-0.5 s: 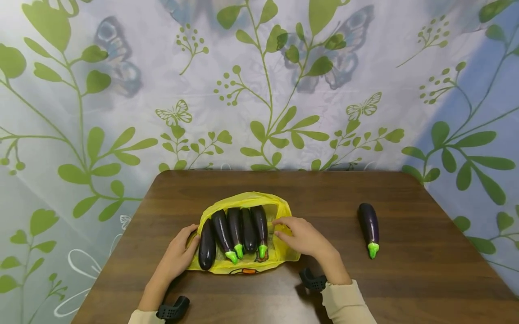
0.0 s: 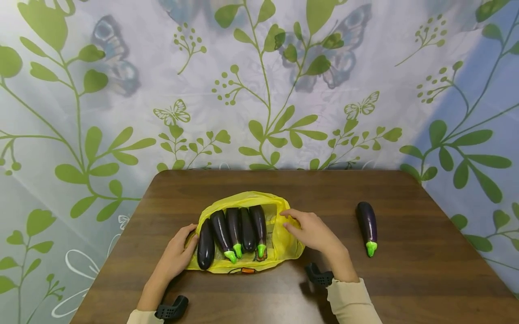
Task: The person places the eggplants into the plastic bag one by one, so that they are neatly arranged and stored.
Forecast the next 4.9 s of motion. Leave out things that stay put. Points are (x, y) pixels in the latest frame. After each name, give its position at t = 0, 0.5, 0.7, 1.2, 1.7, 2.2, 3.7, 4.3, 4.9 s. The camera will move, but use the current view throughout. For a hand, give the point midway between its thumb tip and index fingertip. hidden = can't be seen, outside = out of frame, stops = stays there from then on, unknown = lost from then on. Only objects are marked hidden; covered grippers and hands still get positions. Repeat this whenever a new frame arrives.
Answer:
dark purple eggplant with green stem: (367, 225) (367, 225) (367, 225) (367, 225) (365, 222) (363, 219) (358, 215) (346, 213) (334, 208)
right hand: (286, 221) (298, 214) (305, 211) (325, 204) (343, 201) (356, 204) (361, 206) (350, 195) (338, 188)

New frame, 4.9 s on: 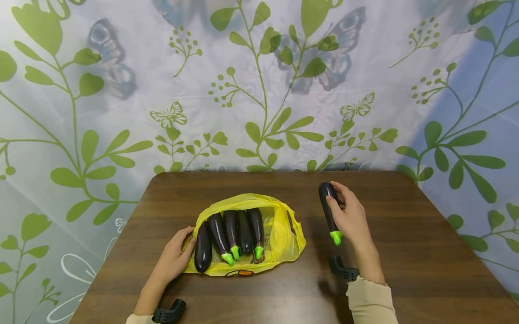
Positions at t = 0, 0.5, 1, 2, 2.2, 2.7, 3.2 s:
dark purple eggplant with green stem: (330, 209) (315, 211) (299, 221) (279, 231) (276, 231) (274, 230) (271, 229)
right hand: (334, 189) (316, 193) (295, 205) (275, 227) (274, 226) (274, 227) (275, 222)

